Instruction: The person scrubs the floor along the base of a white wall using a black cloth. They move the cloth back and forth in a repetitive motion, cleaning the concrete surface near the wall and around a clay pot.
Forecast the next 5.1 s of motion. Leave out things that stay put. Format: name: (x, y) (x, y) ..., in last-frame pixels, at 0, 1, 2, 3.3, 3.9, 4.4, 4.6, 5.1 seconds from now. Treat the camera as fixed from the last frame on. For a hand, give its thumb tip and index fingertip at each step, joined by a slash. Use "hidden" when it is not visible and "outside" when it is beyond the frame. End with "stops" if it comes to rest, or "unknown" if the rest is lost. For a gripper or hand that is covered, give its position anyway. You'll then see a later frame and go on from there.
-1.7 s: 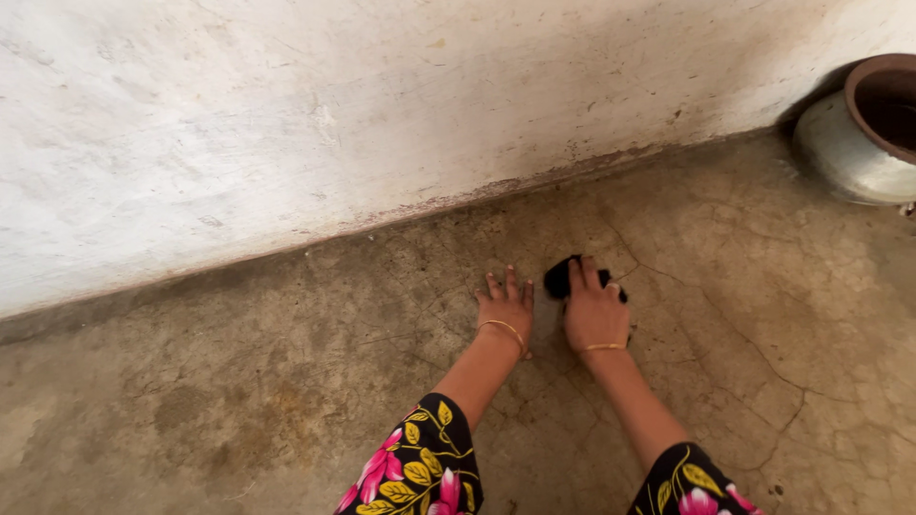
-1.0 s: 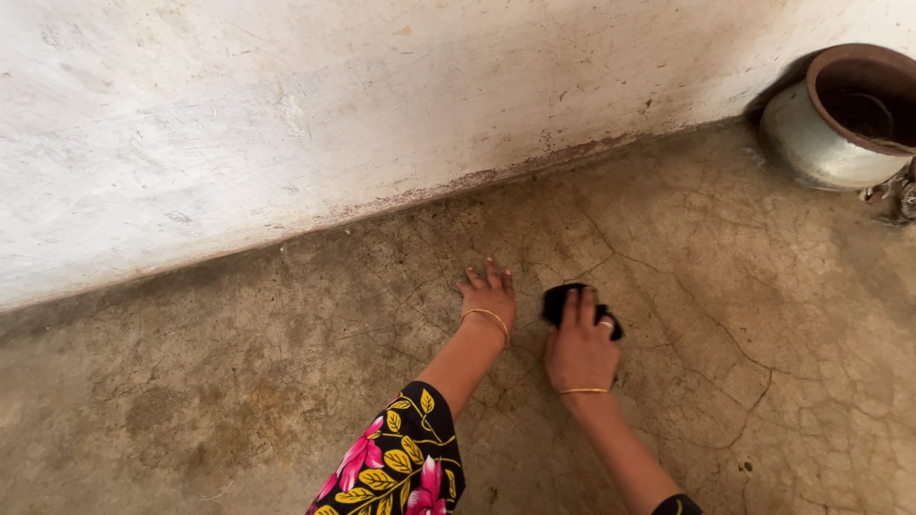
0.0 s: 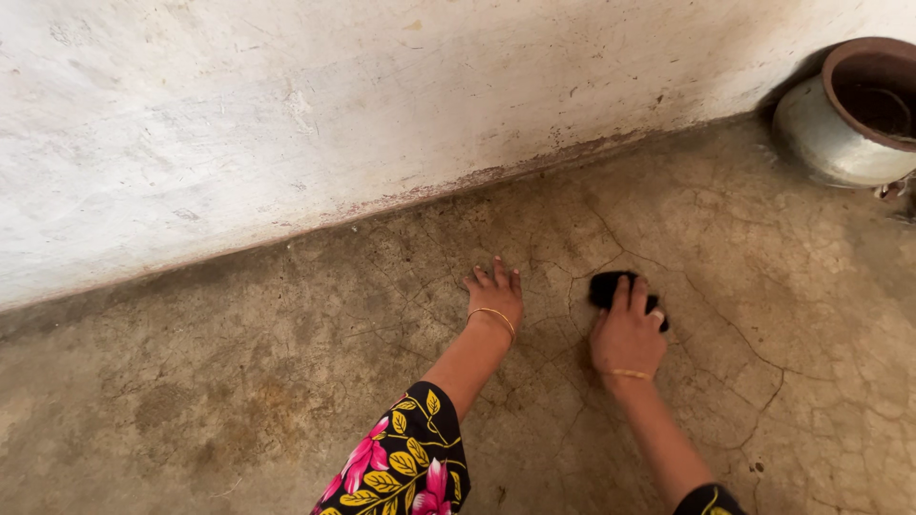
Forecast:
black cloth: (621, 295) (600, 295) (578, 295) (558, 190) (584, 164) (594, 218) (607, 226) (596, 167)
left hand: (503, 321)/(513, 263) (483, 314)/(505, 276) (490, 316)/(499, 277) (559, 268)/(558, 246) (518, 298)/(538, 225) (531, 289)/(540, 223) (552, 293)/(566, 225) (554, 285)/(565, 222)
right hand: (605, 312)/(626, 278) (592, 315)/(599, 276) (582, 307)/(572, 279) (551, 219)/(541, 181) (590, 185)/(573, 157) (617, 267)/(577, 214) (625, 264)/(599, 219) (594, 190)/(587, 147)

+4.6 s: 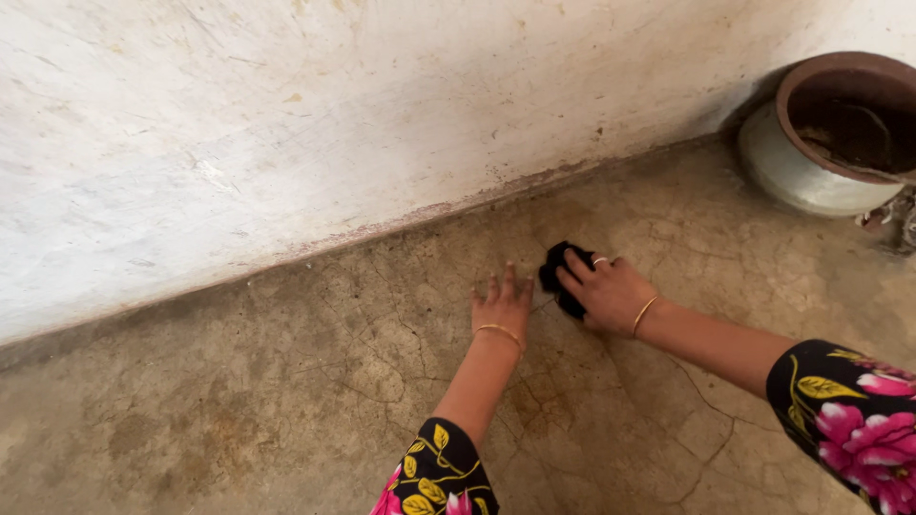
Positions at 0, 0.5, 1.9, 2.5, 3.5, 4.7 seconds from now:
black cloth: (570, 276) (567, 212) (586, 337) (563, 320) (566, 300) (608, 298)
left hand: (512, 341)/(531, 272) (515, 333)/(531, 269) (516, 381)/(517, 287) (521, 386)/(518, 285) (519, 383)/(518, 285) (528, 342)/(550, 259)
right hand: (587, 316)/(562, 269) (564, 235)/(559, 191) (607, 387)/(568, 331) (582, 363)/(544, 305) (592, 330)/(549, 294) (633, 334)/(587, 297)

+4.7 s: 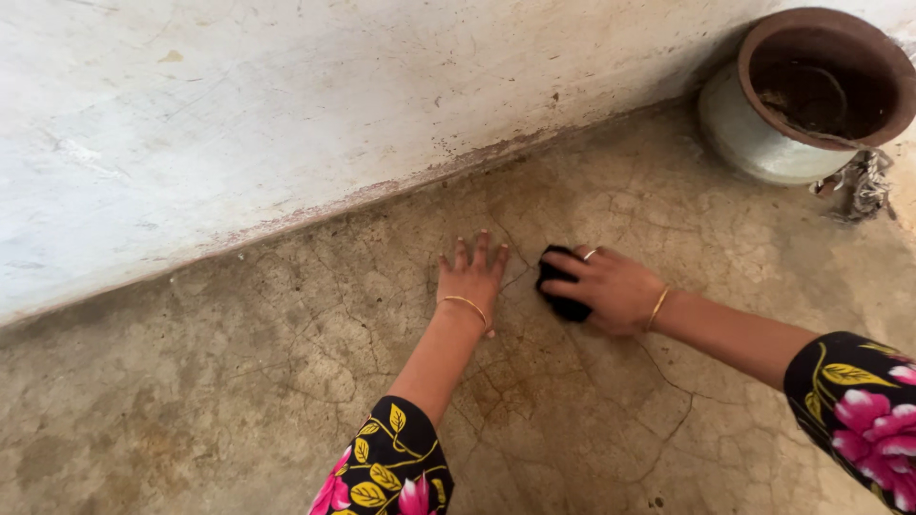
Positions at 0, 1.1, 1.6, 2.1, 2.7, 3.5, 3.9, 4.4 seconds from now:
black cloth: (564, 283) (545, 186) (564, 189) (539, 200) (556, 163) (566, 170) (588, 191) (580, 160)
left hand: (484, 334)/(502, 244) (505, 309)/(510, 217) (505, 306)/(510, 215) (506, 305)/(511, 213) (503, 303)/(511, 211) stops
right hand: (590, 319)/(542, 283) (556, 209)/(531, 172) (577, 221)/(555, 170) (547, 237)/(532, 178) (555, 201)/(551, 144) (572, 208)/(560, 150) (602, 225)/(577, 171) (589, 197)/(569, 144)

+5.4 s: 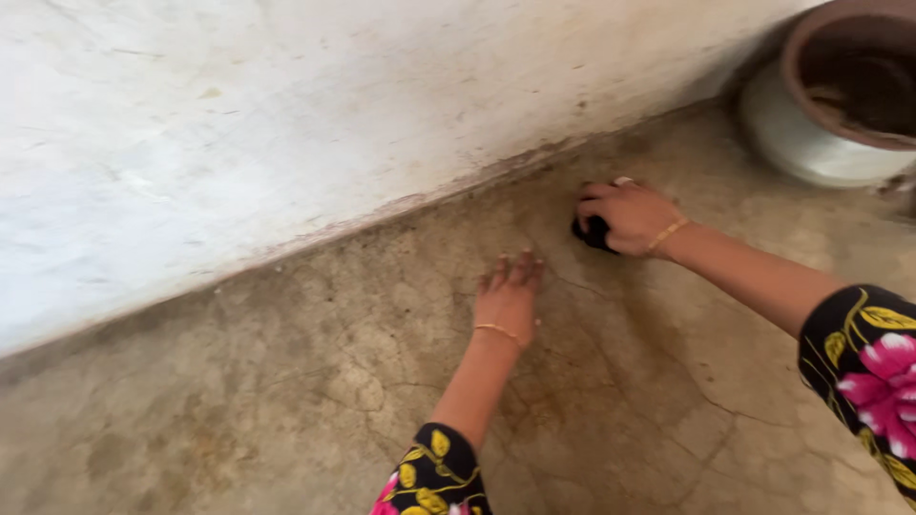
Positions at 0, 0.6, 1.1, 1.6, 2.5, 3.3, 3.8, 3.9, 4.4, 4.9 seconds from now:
black cloth: (595, 229) (619, 258) (581, 226) (619, 251) (632, 258) (626, 237) (636, 278) (631, 288) (632, 232) (647, 281)
left hand: (533, 322)/(538, 261) (548, 326)/(547, 255) (550, 338)/(542, 255) (554, 334)/(544, 254) (551, 341)/(544, 256) (547, 334)/(543, 255) (548, 327)/(546, 255) (543, 329)/(546, 257) (558, 350)/(559, 256) (559, 353)/(560, 256)
right hand: (614, 229)/(590, 225) (571, 270)/(602, 216) (595, 244)/(565, 213) (615, 271)/(604, 223) (625, 262)/(623, 230) (620, 259)/(610, 222) (636, 306)/(620, 257) (638, 312)/(610, 269) (634, 262)/(613, 211) (657, 319)/(633, 259)

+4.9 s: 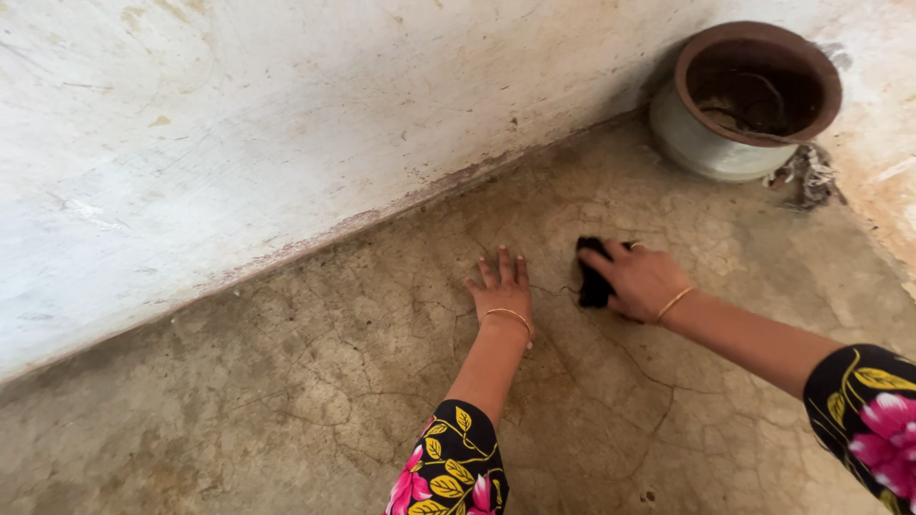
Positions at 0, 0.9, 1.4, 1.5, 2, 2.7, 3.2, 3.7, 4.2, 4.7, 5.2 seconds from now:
black cloth: (598, 270) (605, 236) (618, 260) (615, 253) (598, 208) (592, 226) (574, 149) (625, 234) (603, 170) (602, 200) (612, 203)
left hand: (526, 347)/(517, 255) (521, 343)/(541, 256) (551, 344)/(549, 260) (541, 332)/(549, 258) (540, 314)/(559, 250) (545, 309)/(577, 250) (541, 310)/(572, 249) (555, 314)/(581, 247) (549, 313)/(575, 245) (556, 311)/(581, 246) (551, 312)/(584, 248)
right hand: (611, 304)/(584, 251) (609, 261)/(594, 210) (620, 301)/(603, 249) (615, 286)/(598, 233) (591, 224)/(591, 182) (595, 237)/(581, 204) (573, 167)/(568, 129) (622, 255)/(616, 210) (598, 184)/(602, 148) (605, 220)/(590, 178) (610, 216)/(598, 176)

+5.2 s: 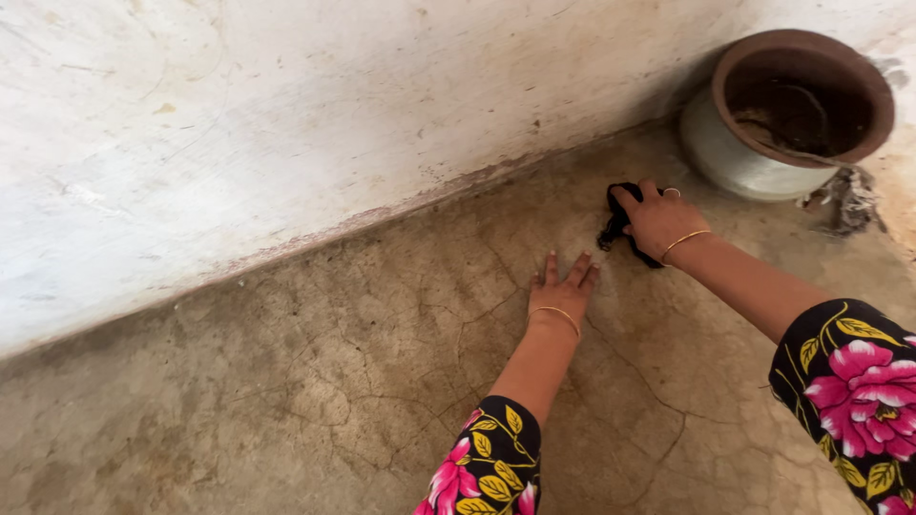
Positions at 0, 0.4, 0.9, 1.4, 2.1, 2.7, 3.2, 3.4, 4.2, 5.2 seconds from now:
black cloth: (628, 219) (620, 247) (653, 242) (664, 263) (676, 245) (709, 278) (689, 272) (718, 266) (735, 244) (754, 286)
left hand: (558, 326)/(596, 263) (564, 330)/(594, 266) (562, 328)/(595, 267) (596, 338)/(607, 272) (636, 308)/(633, 237) (620, 339)/(618, 274) (591, 357)/(606, 281) (603, 385)/(611, 291) (648, 386)/(631, 286) (672, 395)/(684, 292)
right hand: (626, 232)/(616, 190) (630, 279)/(608, 230) (649, 258)/(643, 210) (660, 294)/(658, 237) (682, 276)/(670, 228) (705, 292)/(706, 253) (721, 290)/(675, 256) (755, 278)/(697, 242) (736, 272)/(734, 223) (757, 311)/(731, 272)

